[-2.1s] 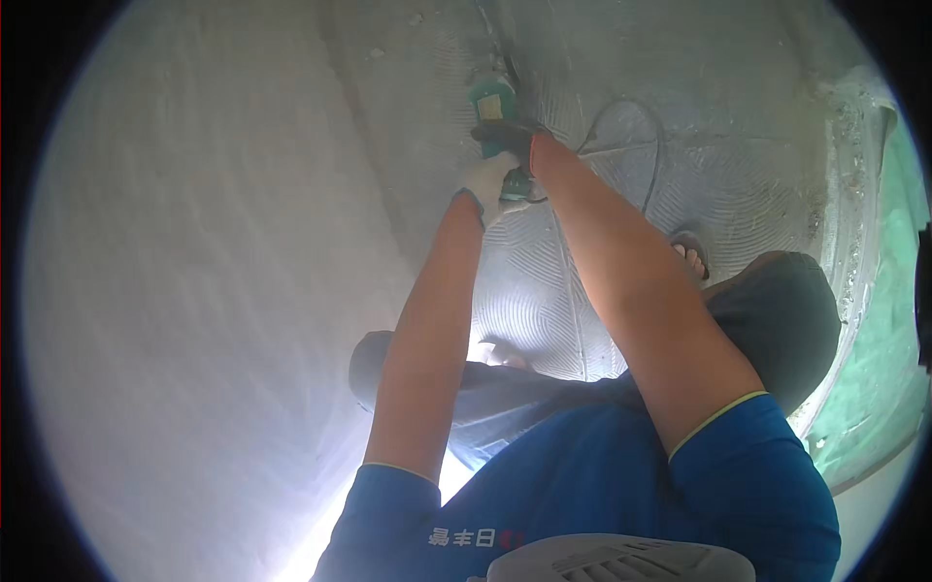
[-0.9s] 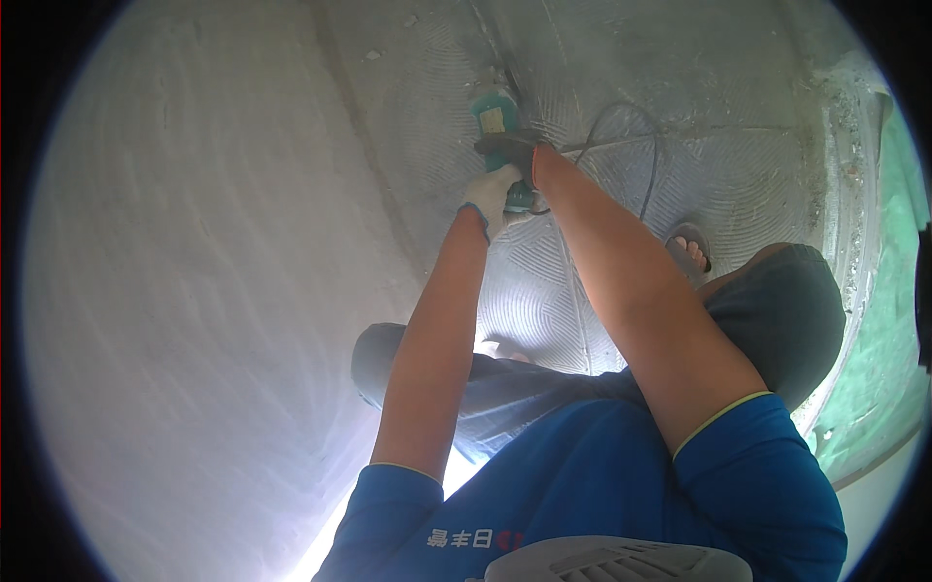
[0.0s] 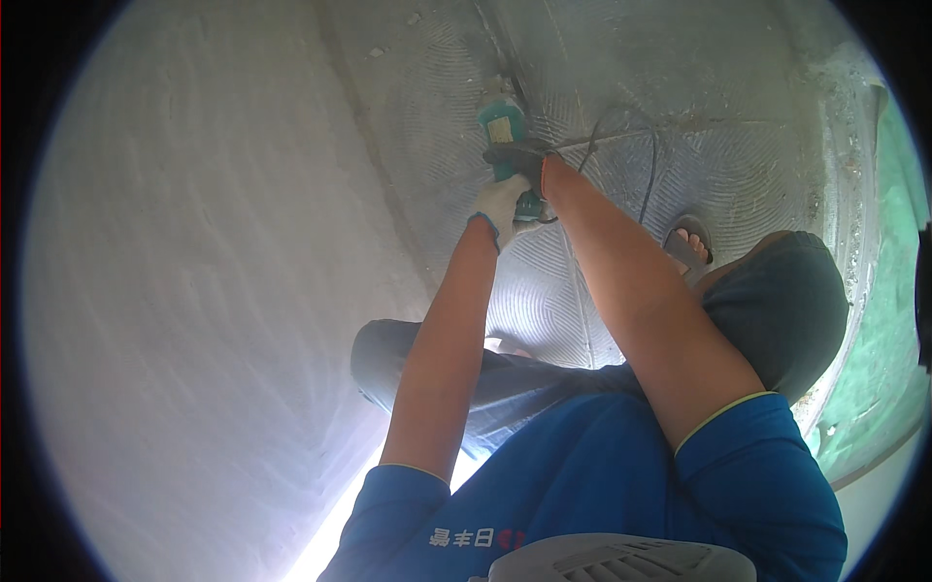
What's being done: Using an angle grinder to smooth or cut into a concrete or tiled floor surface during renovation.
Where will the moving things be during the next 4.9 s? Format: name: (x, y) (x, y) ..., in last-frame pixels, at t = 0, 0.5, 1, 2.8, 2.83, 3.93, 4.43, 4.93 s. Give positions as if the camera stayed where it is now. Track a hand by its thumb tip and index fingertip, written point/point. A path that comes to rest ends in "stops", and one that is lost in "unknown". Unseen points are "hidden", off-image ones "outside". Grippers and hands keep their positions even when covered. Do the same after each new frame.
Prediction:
teal corded angle grinder: (507, 144) (512, 144) (523, 141) (503, 45) (510, 36) outside (461, 5) outside
left hand: (530, 181)/(534, 183) (533, 180)/(540, 183) (544, 177)/(549, 181) (543, 125)/(559, 111) (562, 124)/(574, 109) (608, 165)/(617, 164) (507, 44)/(508, 43) outside
right hand: (485, 154)/(494, 155) (492, 154)/(501, 157) (502, 152)/(510, 151) (482, 73)/(493, 64) (485, 57)/(495, 53) outside (442, 14)/(450, 19) outside/(427, 6)

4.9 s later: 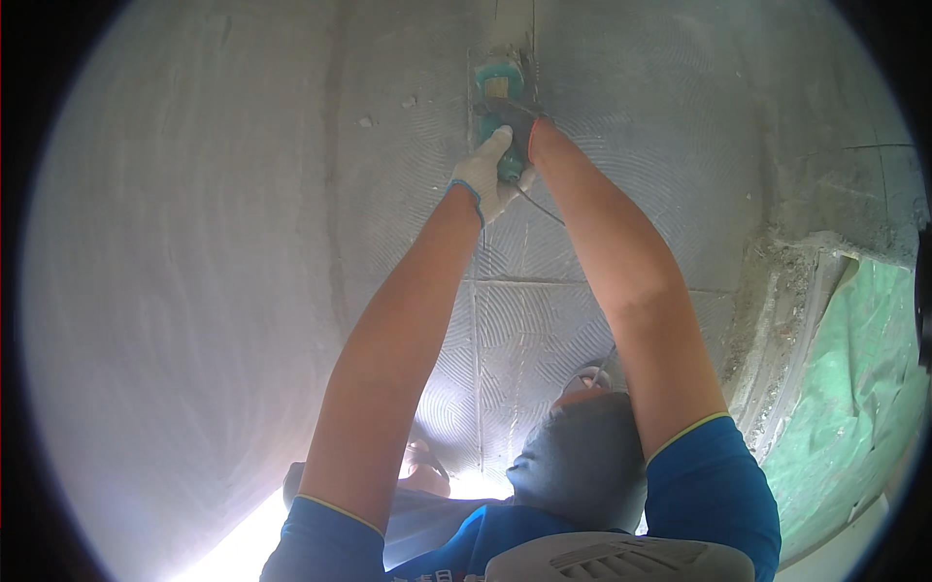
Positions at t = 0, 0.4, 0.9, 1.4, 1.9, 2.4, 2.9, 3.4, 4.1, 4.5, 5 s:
teal corded angle grinder: (502, 108) (503, 107) (504, 110) (507, 121) (506, 130) (507, 138) (508, 144) (510, 149) (514, 162) (512, 170) (514, 177)
left hand: (505, 131)/(516, 134) (507, 125)/(517, 132) (507, 130)/(517, 138) (510, 142)/(518, 149) (511, 153)/(518, 160) (513, 164)/(520, 172) (512, 170)/(522, 178) (516, 178)/(522, 183) (516, 192)/(523, 195) (515, 200)/(521, 203) (516, 211)/(522, 213)

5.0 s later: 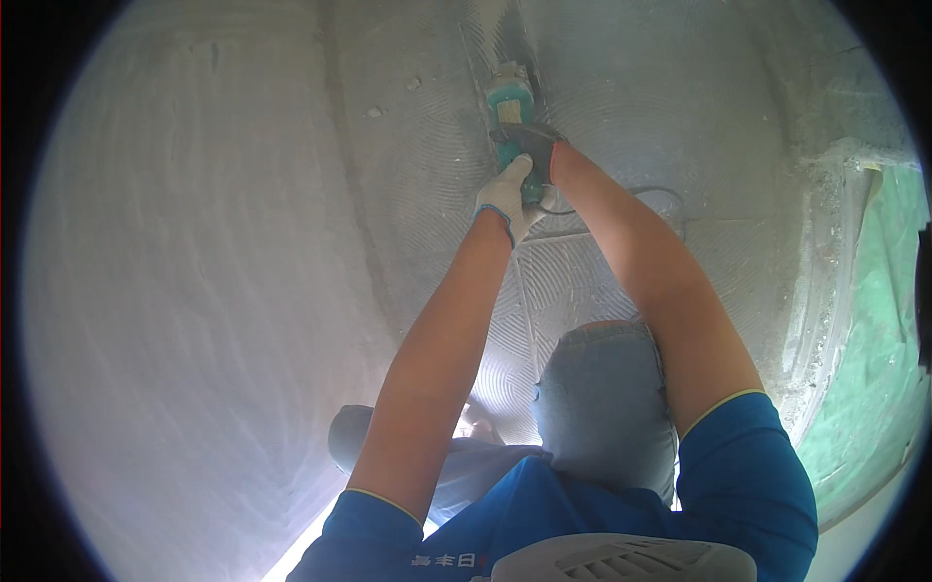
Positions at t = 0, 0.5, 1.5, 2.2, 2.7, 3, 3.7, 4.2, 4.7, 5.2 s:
teal corded angle grinder: (514, 129) (512, 142) (518, 162) (520, 169) (522, 174) (524, 176) (526, 183) (527, 187) (531, 189) (532, 193)
left hand: (523, 160)/(530, 163) (524, 172)/(531, 176) (526, 196)/(535, 201) (530, 206)/(535, 210) (531, 211)/(540, 216) (534, 213)/(543, 219) (536, 220)/(543, 224) (538, 225)/(544, 229) (540, 228)/(549, 234) (542, 233)/(548, 236)
right hand: (491, 135)/(494, 139) (492, 145)/(494, 152) (500, 164)/(501, 170) (500, 176)/(502, 179) (502, 180)/(503, 184) (506, 184)/(507, 186) (507, 189)/(508, 191) (509, 193)/(512, 195) stops

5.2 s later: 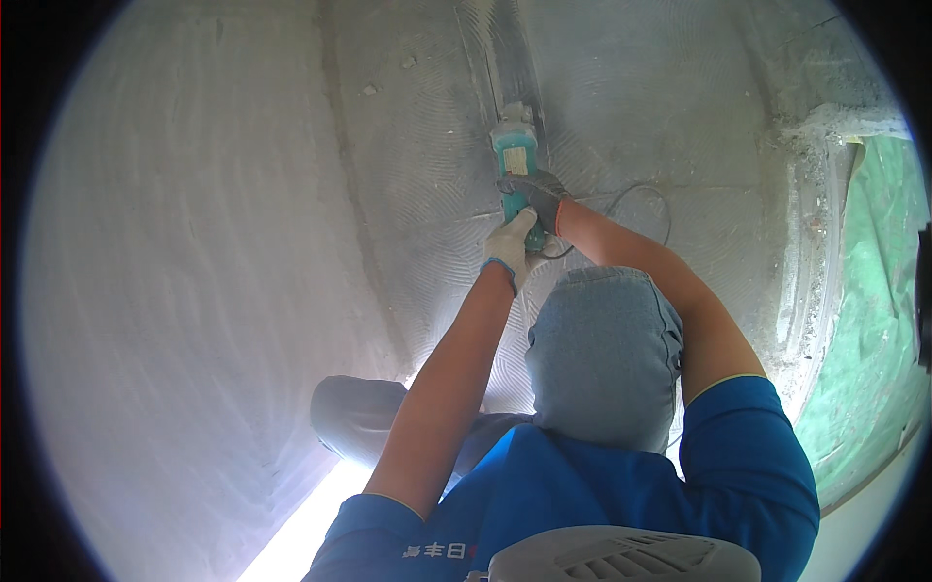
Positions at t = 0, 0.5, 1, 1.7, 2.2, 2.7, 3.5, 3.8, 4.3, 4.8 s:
teal corded angle grinder: (518, 175) (518, 178) (521, 181) (523, 182) (524, 186) (525, 185) (526, 191) (532, 196) (811, 192) (820, 328)
left hand: (530, 211)/(536, 215) (529, 213)/(539, 222) (532, 216)/(541, 224) (535, 221)/(540, 224) (535, 221)/(543, 228) (536, 221)/(544, 227) (538, 229)/(546, 230) (561, 245)/(570, 244) (750, 376)/(717, 347) (737, 497)/(752, 498)
right hand: (503, 178)/(502, 184) (503, 185)/(503, 187) (505, 190)/(507, 189) (507, 193)/(507, 193) (509, 194)/(509, 195) (510, 195)/(510, 196) (511, 197)/(512, 199) (514, 205)/(517, 206) (761, 183)/(745, 157) (798, 334)/(800, 294)

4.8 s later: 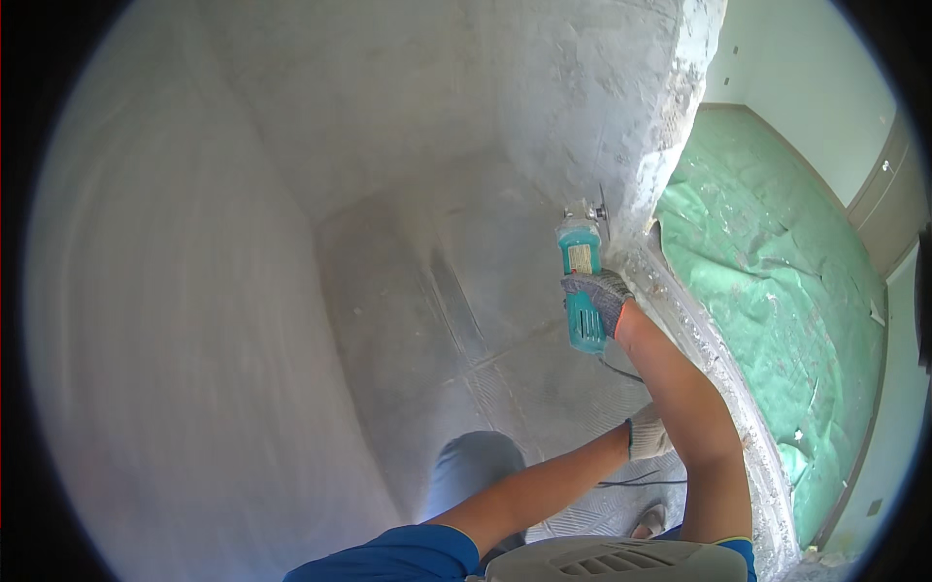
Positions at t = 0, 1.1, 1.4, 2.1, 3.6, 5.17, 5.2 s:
teal corded angle grinder: (582, 279) (481, 401) (464, 393) (453, 383) (458, 391) (459, 404) (460, 404)
left hand: (682, 415)/(695, 410) (486, 420)/(500, 415) (472, 407)/(480, 408) (460, 395)/(466, 397) (467, 405)/(472, 409) (470, 420)/(476, 424) (471, 420)/(477, 424)
right hand: (568, 282)/(571, 281) (469, 405)/(474, 408) (447, 395)/(452, 397) (434, 381)/(436, 384) (442, 391)/(445, 395) (446, 408)/(447, 411) (447, 408)/(448, 412)

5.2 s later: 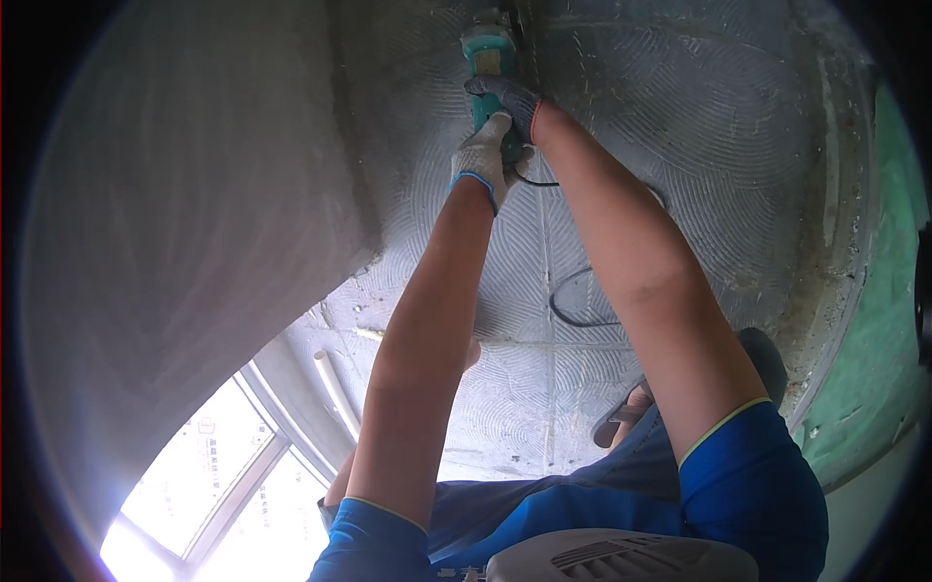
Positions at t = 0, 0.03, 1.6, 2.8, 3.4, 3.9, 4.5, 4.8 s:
teal corded angle grinder: (492, 83) (493, 83) (499, 112) (500, 141) (503, 158) (504, 173) (504, 188) (505, 199)
left hand: (502, 114)/(511, 124) (503, 114)/(513, 124) (512, 147)/(519, 155) (512, 181)/(518, 185) (513, 200)/(519, 201) (513, 216)/(516, 217) (513, 230)/(519, 230) (514, 243)/(519, 243)
right hand: (467, 83)/(471, 91) (468, 84)/(472, 93) (477, 113)/(479, 122) (481, 144)/(485, 150) (485, 164)/(491, 166) (486, 180)/(491, 180) (487, 195)/(493, 193) (488, 208)/(493, 206)

